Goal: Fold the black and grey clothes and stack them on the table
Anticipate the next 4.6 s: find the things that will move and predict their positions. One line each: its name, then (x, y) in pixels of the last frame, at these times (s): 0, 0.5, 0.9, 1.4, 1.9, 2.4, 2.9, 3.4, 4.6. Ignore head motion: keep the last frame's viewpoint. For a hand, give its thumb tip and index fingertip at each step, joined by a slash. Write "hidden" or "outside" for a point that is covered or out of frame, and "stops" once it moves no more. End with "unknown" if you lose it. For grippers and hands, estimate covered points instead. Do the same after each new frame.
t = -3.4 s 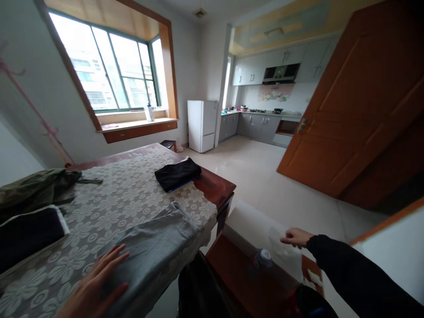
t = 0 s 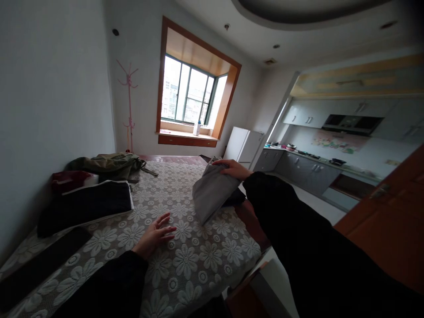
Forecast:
folded grey garment: (213, 192) (213, 170) (218, 179) (220, 177) (221, 179) (222, 183) (224, 187) (224, 189) (229, 189)
right hand: (222, 172)/(212, 165) (226, 154)/(218, 147) (230, 163)/(222, 158) (230, 160)/(222, 154) (232, 162)/(225, 156) (235, 168)/(228, 161) (238, 176)/(230, 165) (239, 180)/(236, 169) (202, 191)/(202, 182)

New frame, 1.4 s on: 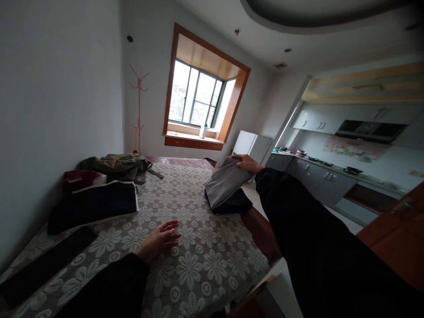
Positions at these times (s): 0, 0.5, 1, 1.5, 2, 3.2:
folded grey garment: (226, 183) (227, 185) (228, 189) (229, 193) (230, 195) (234, 196)
right hand: (237, 166)/(229, 159) (239, 168)/(232, 161) (242, 174)/(235, 167) (245, 182)/(237, 171) (246, 187)/(243, 175) (207, 196)/(207, 187)

